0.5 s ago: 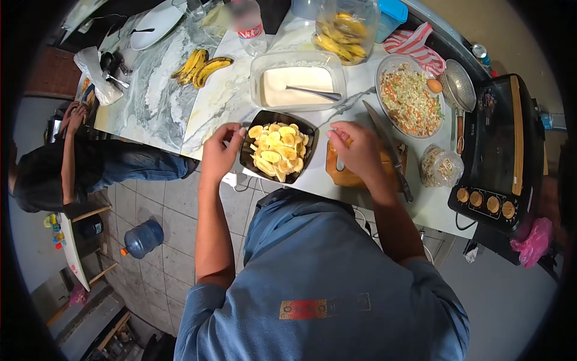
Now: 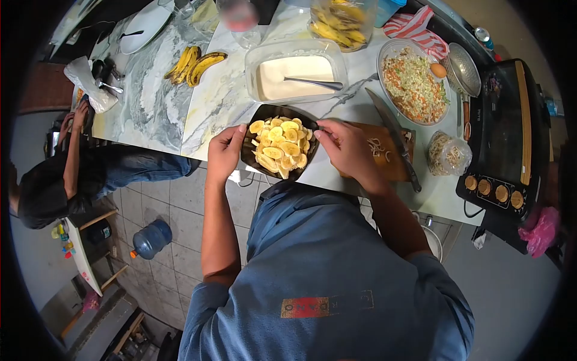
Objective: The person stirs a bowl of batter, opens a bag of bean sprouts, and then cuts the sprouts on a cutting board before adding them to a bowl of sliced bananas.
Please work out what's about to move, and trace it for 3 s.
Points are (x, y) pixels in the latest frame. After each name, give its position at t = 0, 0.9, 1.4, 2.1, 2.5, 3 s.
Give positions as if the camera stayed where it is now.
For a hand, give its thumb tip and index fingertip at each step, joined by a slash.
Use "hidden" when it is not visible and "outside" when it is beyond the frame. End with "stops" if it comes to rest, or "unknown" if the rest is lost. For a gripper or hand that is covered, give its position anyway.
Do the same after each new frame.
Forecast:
black square bowl of sliced bananas: (280, 143) (301, 141) stops
left hand: (244, 127)/(248, 130) (273, 116)/(275, 117) (275, 118)/(275, 115) stops
right hand: (318, 134)/(320, 125) (323, 154)/(329, 142) (325, 146)/(328, 145) (324, 148)/(325, 142) (326, 141)/(329, 136) (331, 138)/(334, 136)

